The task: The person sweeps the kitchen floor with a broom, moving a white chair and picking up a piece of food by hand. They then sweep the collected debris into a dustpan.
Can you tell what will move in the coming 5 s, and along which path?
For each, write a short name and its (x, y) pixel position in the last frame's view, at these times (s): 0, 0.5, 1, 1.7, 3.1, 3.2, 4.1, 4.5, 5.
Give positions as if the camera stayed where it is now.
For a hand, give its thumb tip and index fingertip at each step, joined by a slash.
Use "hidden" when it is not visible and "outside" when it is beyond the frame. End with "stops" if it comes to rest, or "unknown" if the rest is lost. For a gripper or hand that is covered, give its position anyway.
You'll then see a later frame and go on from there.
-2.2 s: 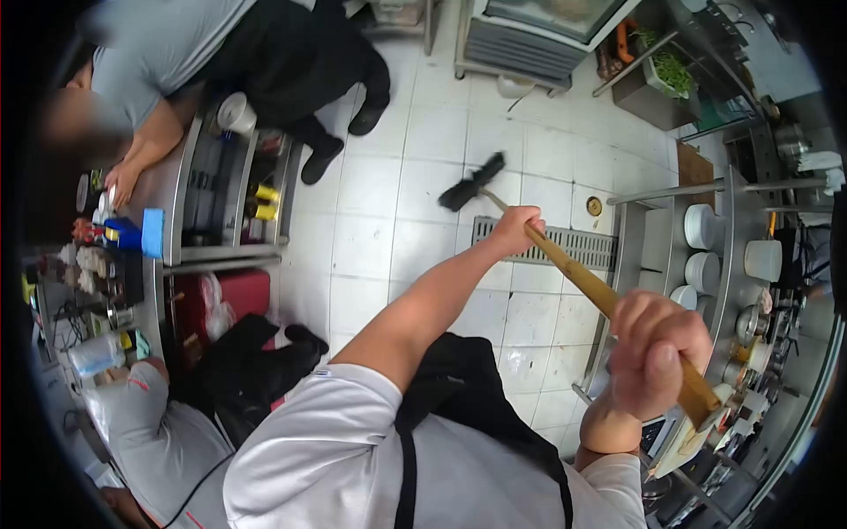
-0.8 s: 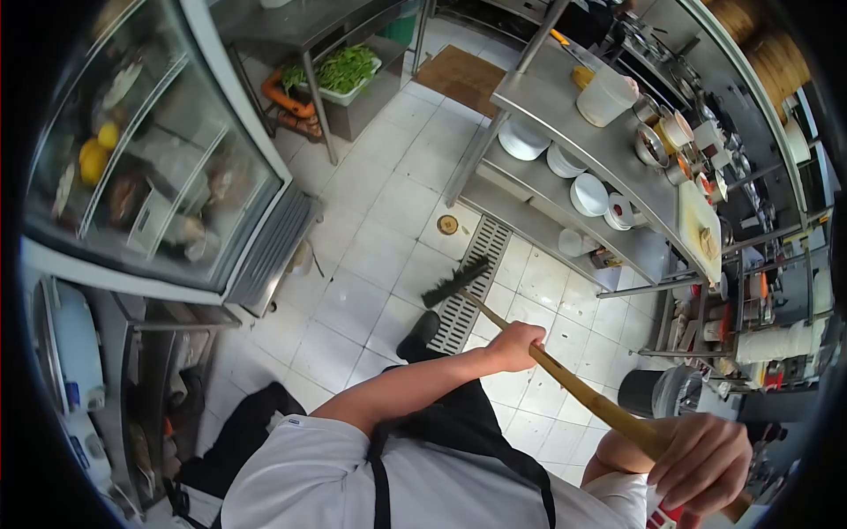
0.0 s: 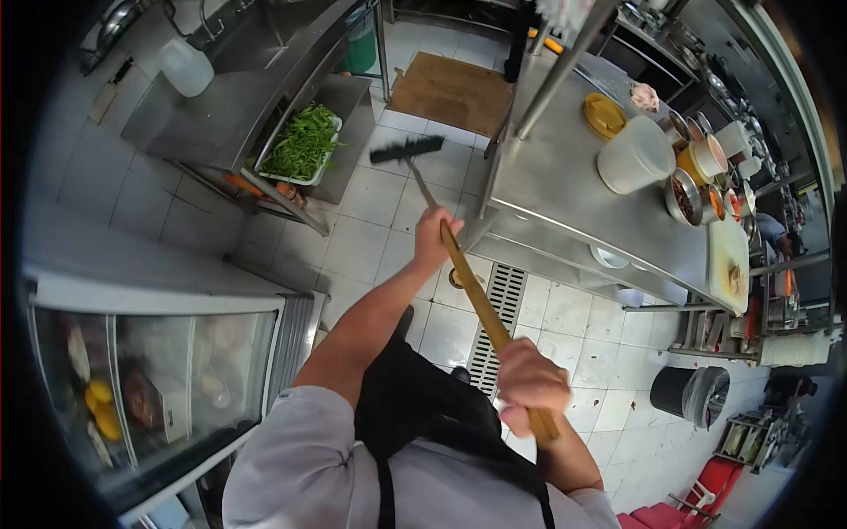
broom with wooden handle and black bristles: (457, 258) (442, 207) (524, 340) (662, 456) (640, 474) (635, 475) (624, 484) (603, 465) (646, 449)
left hand: (463, 225)/(449, 226) (472, 220)/(454, 222) (523, 351)/(502, 343) (639, 449)/(628, 443) (579, 468)/(584, 461) (576, 466)/(581, 461) (594, 476)/(604, 465) (573, 457)/(579, 450) (610, 447)/(613, 438)
right hand: (493, 407)/(505, 394) (455, 212)/(463, 246) (682, 421)/(653, 413) (714, 518)/(708, 516) (707, 525)/outside outside (635, 508)/(625, 513) (616, 477)/(608, 485) (678, 474)/(660, 483)

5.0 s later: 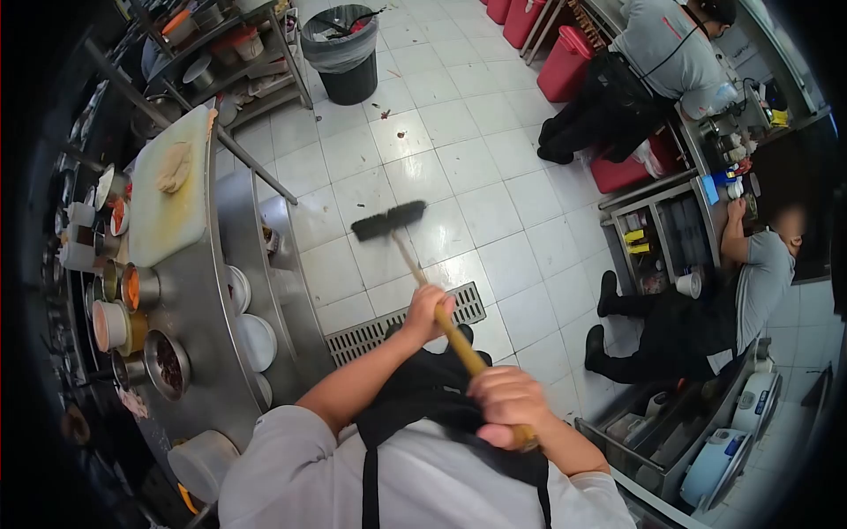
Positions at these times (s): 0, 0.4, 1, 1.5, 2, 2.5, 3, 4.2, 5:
broom with wooden handle and black bristles: (443, 320) (411, 206) (469, 141) (465, 84) (436, 38) (332, 58) (302, 49) (223, 36) (210, 44)
left hand: (455, 296)/(442, 304) (420, 212)/(414, 201) (474, 148)/(461, 152) (468, 102)/(458, 103) (456, 71)/(441, 75) (366, 102)/(358, 118) (322, 94)/(320, 100) (233, 61)/(228, 64) (227, 65)/(223, 74)
right hand: (478, 447)/(500, 432) (404, 248)/(413, 253) (485, 149)/(489, 156) (483, 78)/(494, 80) outside outside outside outside outside

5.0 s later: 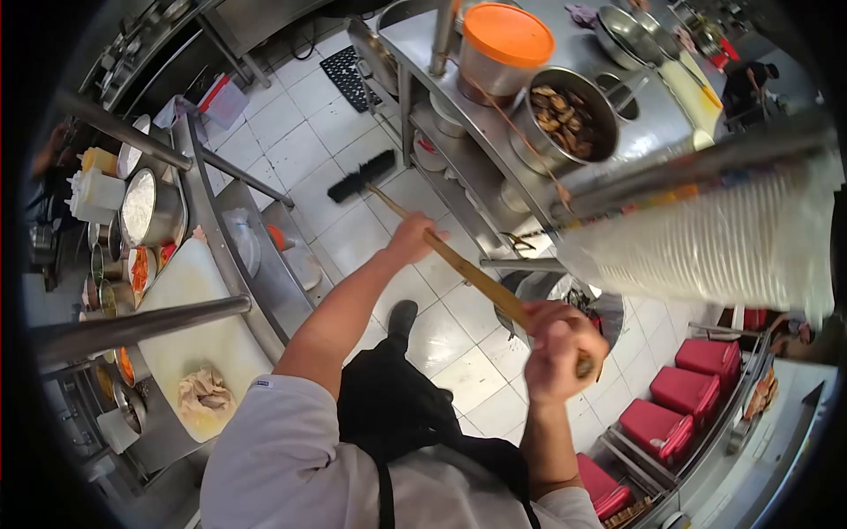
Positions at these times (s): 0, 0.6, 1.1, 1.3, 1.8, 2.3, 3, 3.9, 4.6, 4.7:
broom with wooden handle and black bristles: (441, 247) (551, 470) (528, 512) (517, 487) (523, 523) outside (560, 490) (555, 525) outside outside
black trash can with plastic liner: (556, 299) (556, 299) (556, 299) (556, 299) (556, 299) (556, 299) (563, 300) (471, 326) (473, 318) (473, 318)
left hand: (445, 238)/(427, 238) (540, 423)/(536, 421) (513, 462)/(515, 462) (505, 442)/(506, 441) (530, 481)/(524, 477) (497, 476)/(514, 462) (541, 330)/(534, 326) (447, 397)/(430, 381) outside outside
right hand: (556, 326)/(541, 348) outside outside outside outside outside outside outside outside outside

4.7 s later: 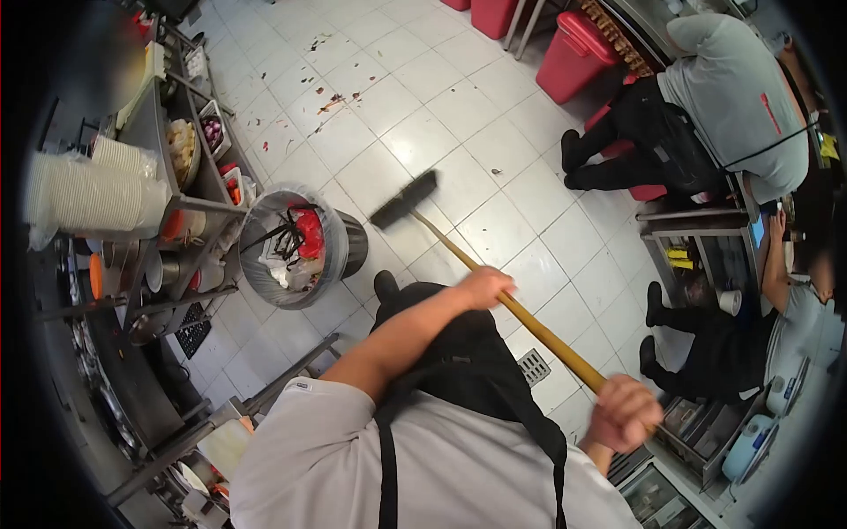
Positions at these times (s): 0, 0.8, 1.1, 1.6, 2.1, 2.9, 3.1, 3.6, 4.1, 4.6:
broom with wooden handle and black bristles: (510, 303) (645, 369) (627, 315) (610, 246) (634, 182) (499, 25) (483, 31) outside outside outside
left hand: (510, 290)/(501, 290) (622, 376)/(620, 373) (598, 313)/(596, 311) (568, 230)/(552, 225) (611, 199)/(611, 199) (501, 68)/(484, 73) (489, 71)/(478, 77) (452, 22)/(441, 23) (465, 4)/(459, 5) outside
right hand: (630, 413)/(624, 417) (754, 476)/(738, 479) (724, 409)/(710, 417) (702, 330)/(695, 331) (758, 252)/(742, 259) outside/(623, 6) outside outside outside outside

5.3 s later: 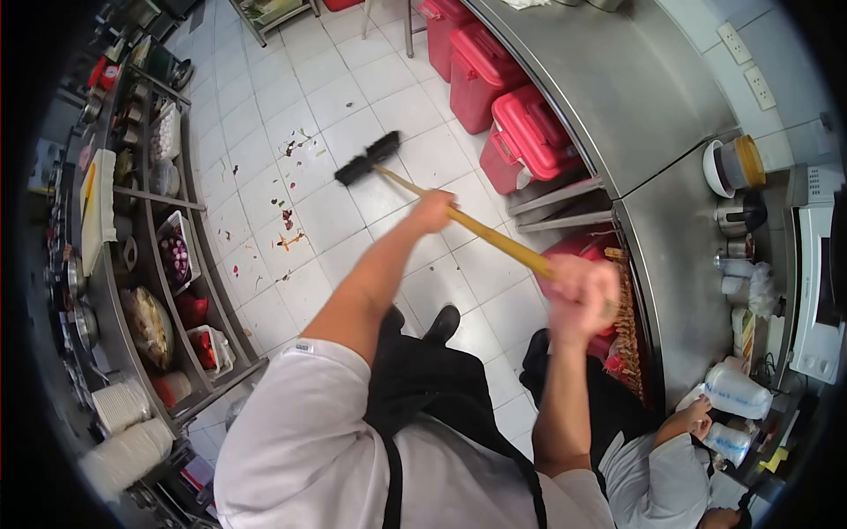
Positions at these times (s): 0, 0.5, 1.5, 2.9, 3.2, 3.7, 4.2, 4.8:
broom with wooden handle and black bristles: (459, 217) (368, 332) (175, 341) (153, 267) (127, 256) (121, 234) (212, 216) (190, 229)
small pale piece of ginger: hidden hidden hidden hidden hidden hidden (241, 331) (248, 308)
left hand: (455, 209)/(447, 210) (398, 288)/(383, 298) (222, 314)/(222, 312) (196, 266)/(195, 274) (164, 244)/(164, 250) (191, 238)/(187, 245) (251, 322)/(247, 328) (256, 302)/(253, 308)
right hand: (587, 276)/(579, 288) outside/(484, 485) (79, 295)/(88, 293) (99, 203)/(104, 202) (73, 205)/(78, 207) (86, 184)/(92, 183) (155, 178)/(164, 180) (143, 210)/(152, 209)

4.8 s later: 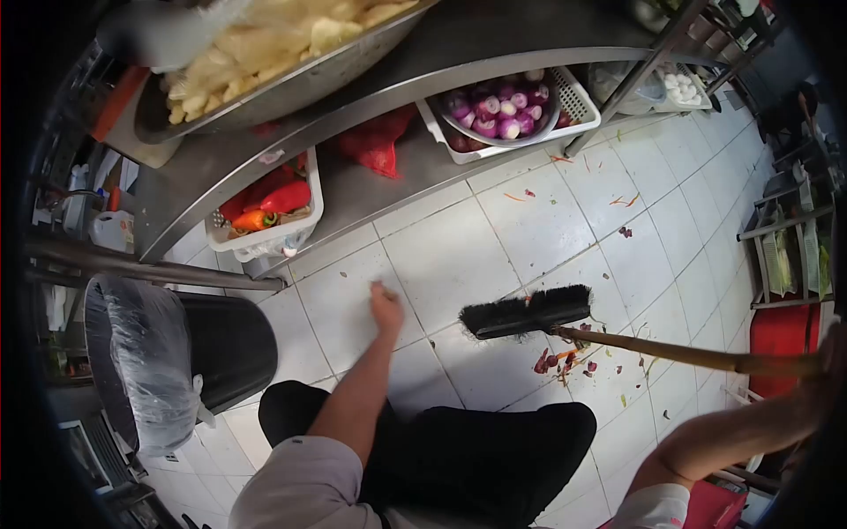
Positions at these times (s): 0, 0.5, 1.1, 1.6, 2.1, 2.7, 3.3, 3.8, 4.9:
broom with wooden handle and black bristles: (688, 354) (738, 375) (761, 355) (808, 385) (755, 376) (736, 359) (731, 355) (723, 347) (778, 429)
small pale piece of ginger: (379, 287) (434, 194) (292, 276) (229, 285) (253, 303) (292, 334) (239, 254) hidden hidden
left hand: (391, 293)/(380, 283) (456, 211)/(430, 199) (323, 275)/(294, 264) (266, 288)/(237, 267) (301, 310)/(271, 289) (319, 332)/(301, 315) (249, 251)/(237, 251) (265, 243)/(252, 231) (668, 410)/(669, 352)

